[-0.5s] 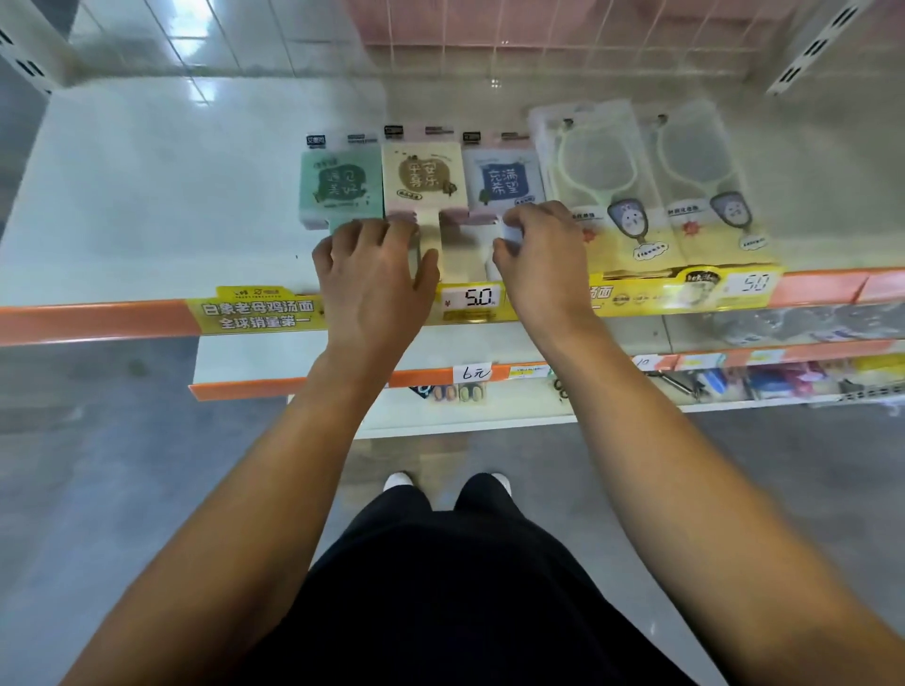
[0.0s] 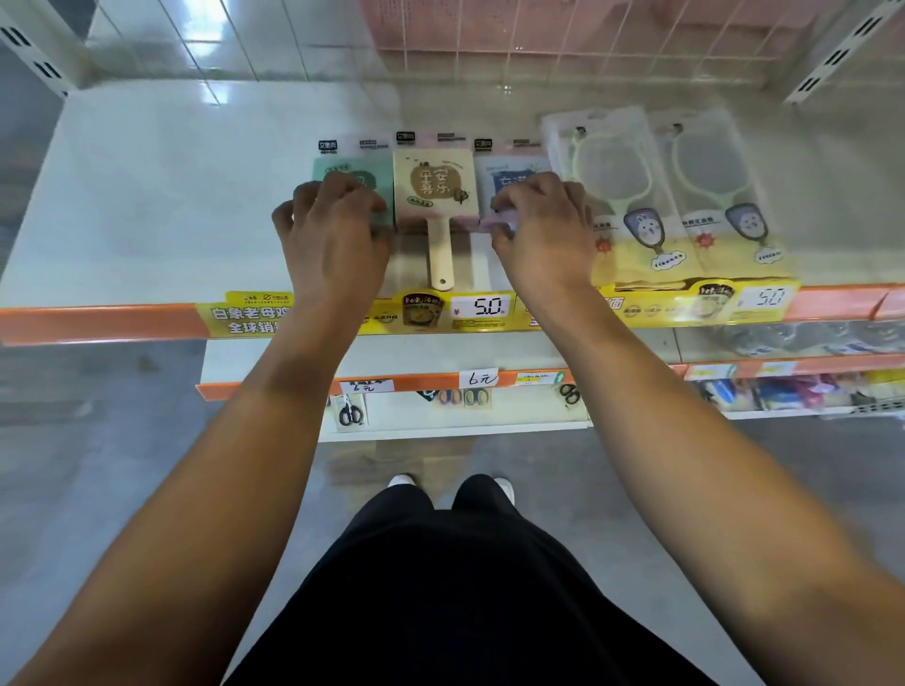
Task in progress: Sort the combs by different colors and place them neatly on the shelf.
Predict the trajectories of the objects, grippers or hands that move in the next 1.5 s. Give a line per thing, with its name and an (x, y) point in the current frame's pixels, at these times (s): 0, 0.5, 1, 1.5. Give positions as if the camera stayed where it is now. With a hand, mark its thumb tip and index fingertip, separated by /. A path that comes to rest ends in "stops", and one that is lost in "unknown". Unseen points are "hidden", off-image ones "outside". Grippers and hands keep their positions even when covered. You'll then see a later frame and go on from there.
left hand: (375, 227)/(372, 206) (381, 224)/(375, 206) (388, 224)/(390, 194) (381, 221)/(393, 187)
right hand: (500, 229)/(500, 207) (496, 226)/(501, 208) (460, 225)/(475, 199) (484, 205)/(479, 178)

